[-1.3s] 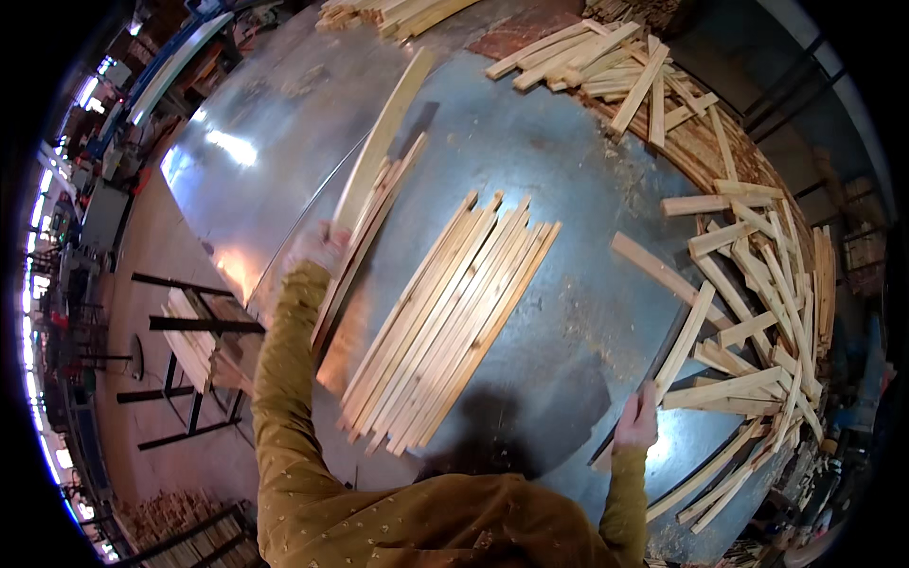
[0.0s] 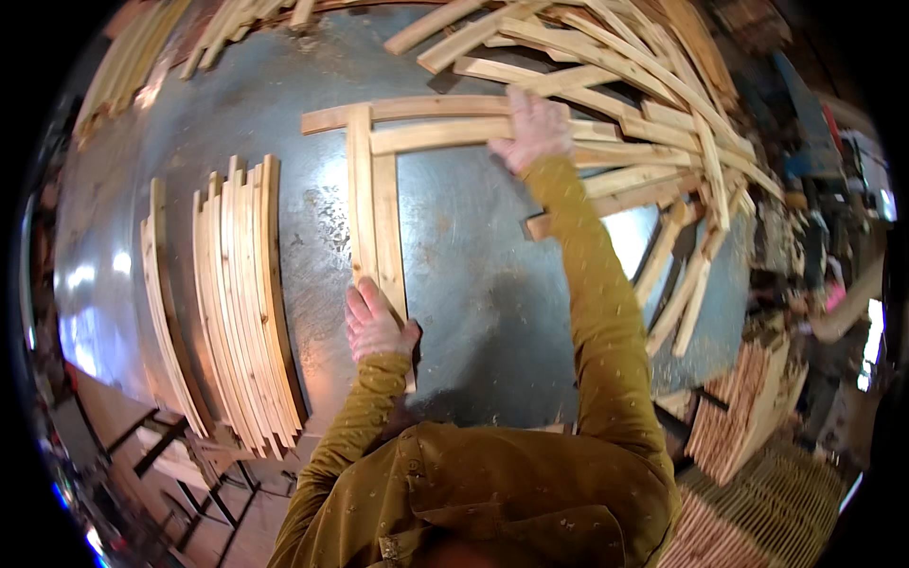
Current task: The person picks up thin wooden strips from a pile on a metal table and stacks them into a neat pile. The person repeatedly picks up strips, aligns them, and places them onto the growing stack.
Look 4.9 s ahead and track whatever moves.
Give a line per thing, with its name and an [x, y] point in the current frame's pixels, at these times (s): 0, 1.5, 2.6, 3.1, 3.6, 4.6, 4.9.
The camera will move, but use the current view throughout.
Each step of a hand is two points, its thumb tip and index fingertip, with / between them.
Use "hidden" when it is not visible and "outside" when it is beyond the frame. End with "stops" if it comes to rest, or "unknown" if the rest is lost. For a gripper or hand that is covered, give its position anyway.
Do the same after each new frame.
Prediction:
pale wooden strip: [362, 213] [330, 317] [275, 332] [266, 308] [264, 300] stops
pale wooden strip: [389, 248] [340, 311] [288, 333] [278, 309] [273, 300] stops
pale wooden strip: [476, 133] [496, 58] [451, 247] [434, 235] [355, 277] [281, 298] [281, 298]
pale wooden strip: [433, 108] [520, 71] [474, 262] [460, 255] [357, 303] [291, 298] [291, 298]
tan wooden strip: hidden [477, 185] [490, 318] stops
pale wooden strip: hidden hidden hidden hidden hidden [452, 173] [408, 154]
tan wooden strip: hidden hidden hidden hidden hidden [427, 181] [445, 146]
left hand: [416, 324]/[362, 278] [342, 352]/[380, 331] [307, 361]/[271, 333] [292, 349]/[272, 313] [294, 346]/[258, 317] [319, 342]/[269, 323] [475, 276]/[463, 229]
right hand: [498, 135]/[516, 89] [488, 24]/[486, 5] [465, 211]/[442, 202] [443, 215]/[421, 209] [332, 267]/[350, 250] [458, 197]/[471, 165] [436, 74]/[405, 66]

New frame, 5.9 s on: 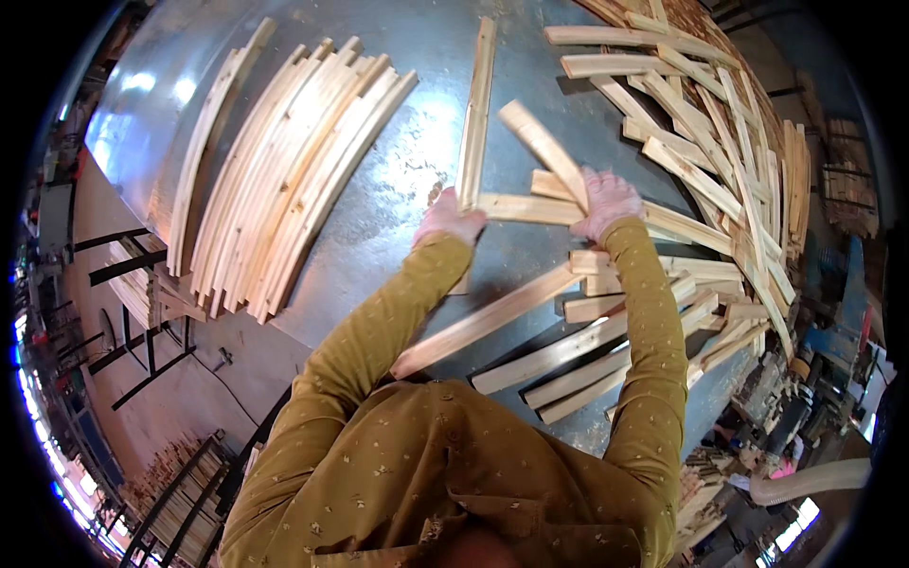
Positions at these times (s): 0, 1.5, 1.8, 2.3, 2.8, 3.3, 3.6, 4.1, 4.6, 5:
pale wooden strip: [472, 153] [406, 231] [415, 230] [365, 210] [360, 199] [336, 196] [336, 196] [336, 196] hidden hidden
tan wooden strip: [568, 173] [468, 213] [410, 211] [351, 246] [472, 214] [504, 73] [353, 203] [346, 197] hidden hidden
pale wooden strip: [547, 212] [547, 212] [547, 212] [617, 141] [503, 223] [513, 64] [364, 205] [352, 202] hidden hidden
knotty wooden strip: hidden hidden hidden hidden hidden hidden hidden [647, 200] [462, 114] [451, 206]
pale wooden strip: hidden hidden hidden hidden hidden hidden [669, 255] [682, 196] [535, 101] [518, 192]
left hand: [474, 220]/[449, 183] [409, 247]/[398, 238] [425, 247]/[412, 214] [342, 229]/[380, 191] [349, 244]/[336, 220] [360, 259]/[326, 209] [379, 274]/[341, 207] [318, 259]/[290, 220] [556, 203]/[539, 153] [465, 167]/[442, 161]
right hand: [578, 231]/[592, 167] [461, 159]/[456, 157] [432, 186]/[453, 136] [616, 85]/[613, 99] [467, 231]/[485, 218] outside/[506, 15] [341, 229]/[355, 227] [572, 176]/[577, 147] [459, 104]/[477, 23] [523, 233]/[510, 214]

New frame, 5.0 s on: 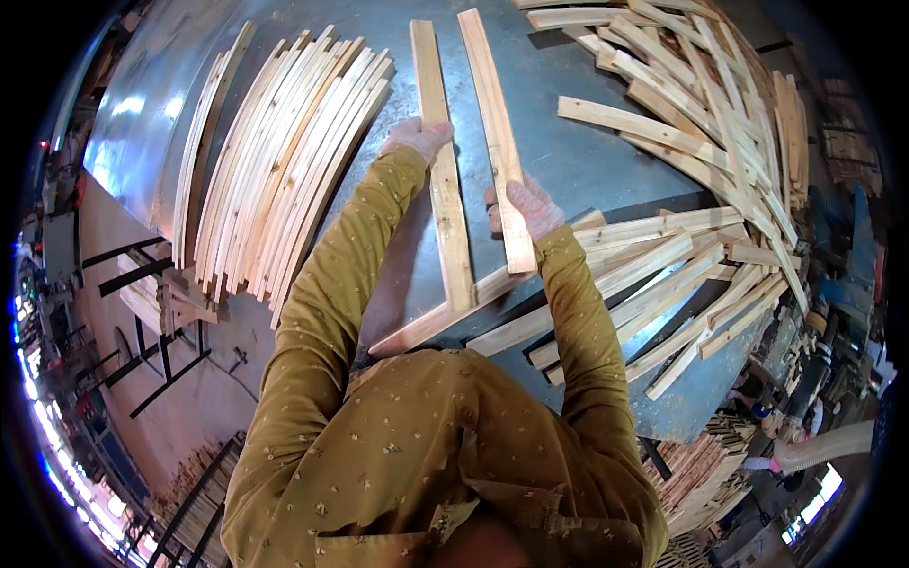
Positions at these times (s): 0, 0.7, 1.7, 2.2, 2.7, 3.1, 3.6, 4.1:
tan wooden strip: [486, 290] [486, 290] [479, 299] [476, 133] [396, 154] [419, 159] [380, 192] [355, 170]
knotty wooden strip: [442, 168] [234, 183] [220, 158] [195, 156] stops
pale wooden strip: [500, 139] [326, 185] [326, 185] [326, 185] [326, 185] [326, 185] [326, 185] hidden
pale wooden strip: hidden hidden hidden hidden [568, 116] [490, 170] [373, 166] [349, 181]
pale wooden strip: hidden hidden hidden hidden hidden hidden [609, 121] [584, 109]
left hand: [451, 129]/[431, 127] [219, 151]/[222, 144] [218, 169]/[190, 147] [314, 176]/[340, 158] [373, 209]/[389, 212] [392, 233]/[383, 225] [372, 256]/[347, 220] [344, 256]/[315, 218]
right hand: [511, 183]/[499, 168] [340, 217]/[337, 203] [496, 304]/[480, 267] [493, 74]/[467, 70] [593, 162]/[602, 130] [508, 136]/[478, 140] [471, 159]/[500, 108] [588, 122]/[583, 92]

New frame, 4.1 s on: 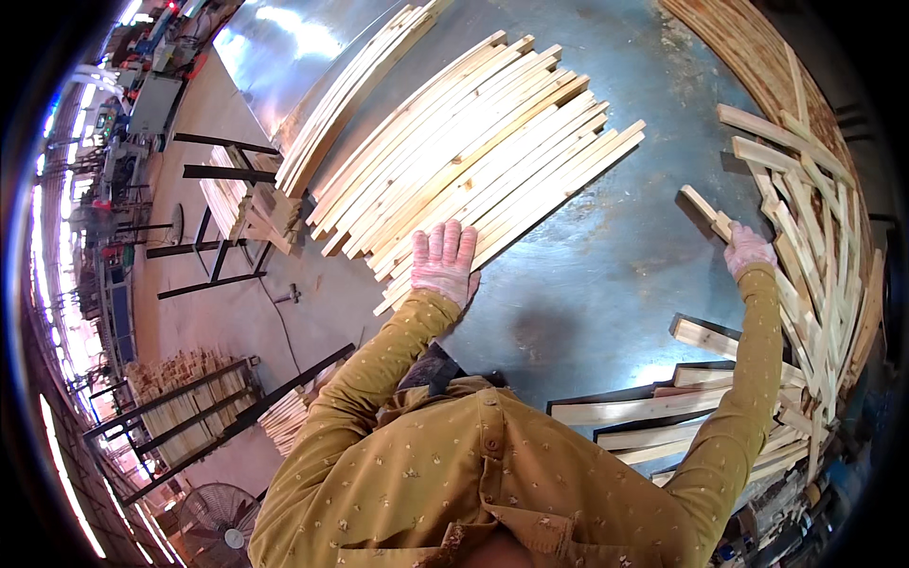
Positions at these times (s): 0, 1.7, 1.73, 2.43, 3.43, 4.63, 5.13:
pale wooden strip: [739, 244] [572, 241] [563, 241] [498, 242] hidden hidden hidden
knotty wooden strip: hidden [616, 287] [612, 286] [608, 190] [472, 132] [558, 520] hidden
pale wooden strip: hidden hidden hidden hidden [461, 112] hidden [569, 223]
left hand: [478, 277]/[468, 228] [515, 295]/[508, 271] [512, 289]/[505, 262] [555, 330]/[547, 288] [436, 121]/[427, 65] [640, 310]/[661, 271] [580, 304]/[591, 257]
right hand: [730, 250]/[736, 221] [607, 305]/[614, 279] [604, 306]/[611, 280] [565, 246]/[605, 211] [415, 201]/[476, 174] [552, 511]/[546, 513] [615, 540]/[624, 542]

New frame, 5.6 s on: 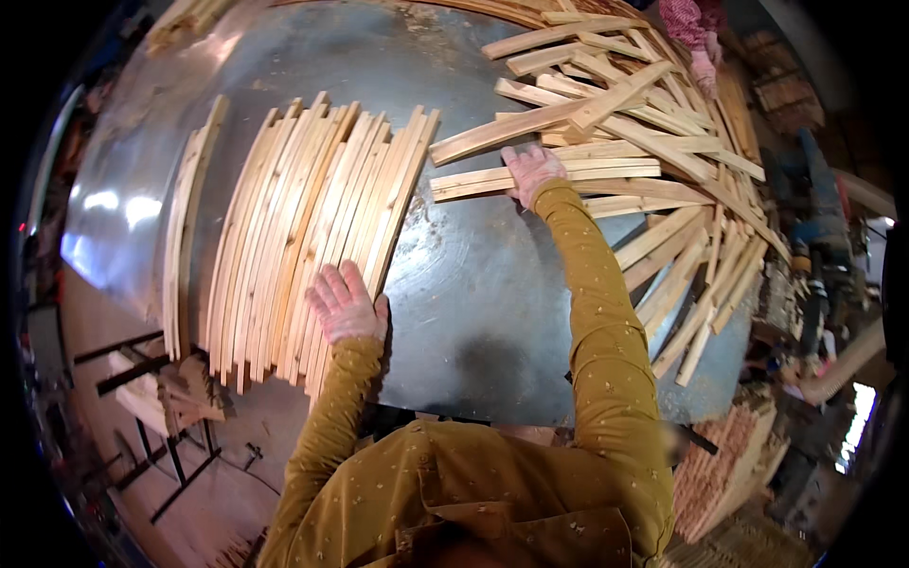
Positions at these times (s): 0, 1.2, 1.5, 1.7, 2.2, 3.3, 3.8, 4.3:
pale wooden strip: [547, 175] [402, 230] [384, 241] [384, 241] hidden hidden hidden hidden
tan wooden strip: hidden [621, 161] [491, 230] [463, 241] [391, 249] [391, 256] [391, 256] hidden
knotty wooden strip: hidden [636, 156] [499, 242] [488, 235] [401, 252] [402, 258] [402, 258] hidden
tan wooden strip: hidden [612, 207] [602, 201] [602, 201] [602, 201] [671, 150] [484, 267] [406, 223]
tan wooden strip: hidden hidden hidden hidden hidden hidden [515, 216] [478, 235]
left hand: [379, 299]/[341, 264] [410, 288]/[392, 261] [399, 279]/[385, 239] [471, 299]/[441, 273] [391, 334]/[372, 297] [422, 302]/[400, 260] [478, 297]/[493, 284] [492, 317]/[468, 292]
right hand: [512, 188]/[512, 148] [608, 149]/[599, 154] [512, 197]/[481, 210] [496, 203]/[481, 211] [422, 216]/[461, 189] [659, 170]/[659, 142] [528, 137]/[504, 156] [483, 151]/[488, 155]

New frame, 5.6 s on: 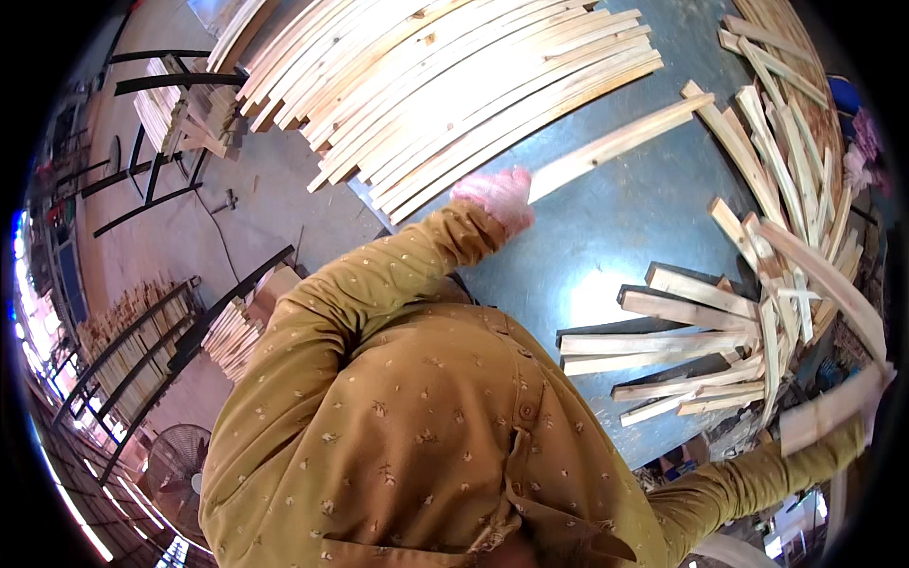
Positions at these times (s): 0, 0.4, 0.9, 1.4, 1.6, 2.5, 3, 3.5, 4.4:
tan wooden strip: [589, 156] [562, 132] hidden hidden hidden hidden hidden hidden hidden
long pale wooden strip: [838, 405] [694, 216] [577, 122] [538, 92] [497, 67] outside outside outside hidden
pinkish wooden strip: [831, 284] [757, 248] [626, 177] [571, 150] [570, 146] [564, 182] [559, 107] [559, 107] [566, 154]
left hand: [512, 201]/[512, 185] [542, 228]/[562, 157] [531, 187]/[553, 174] [473, 191]/[489, 168] [436, 171]/[444, 144] [274, 19]/outside [282, 25]/[272, 9] [272, 26]/outside [289, 20]/outside
right hand: [812, 288]/[826, 278] [783, 227]/[771, 220] [607, 177]/[642, 174] [562, 155]/[560, 138] [577, 159]/[565, 143] [548, 164]/[577, 173] [412, 4]/outside outside [547, 147]/[578, 182]

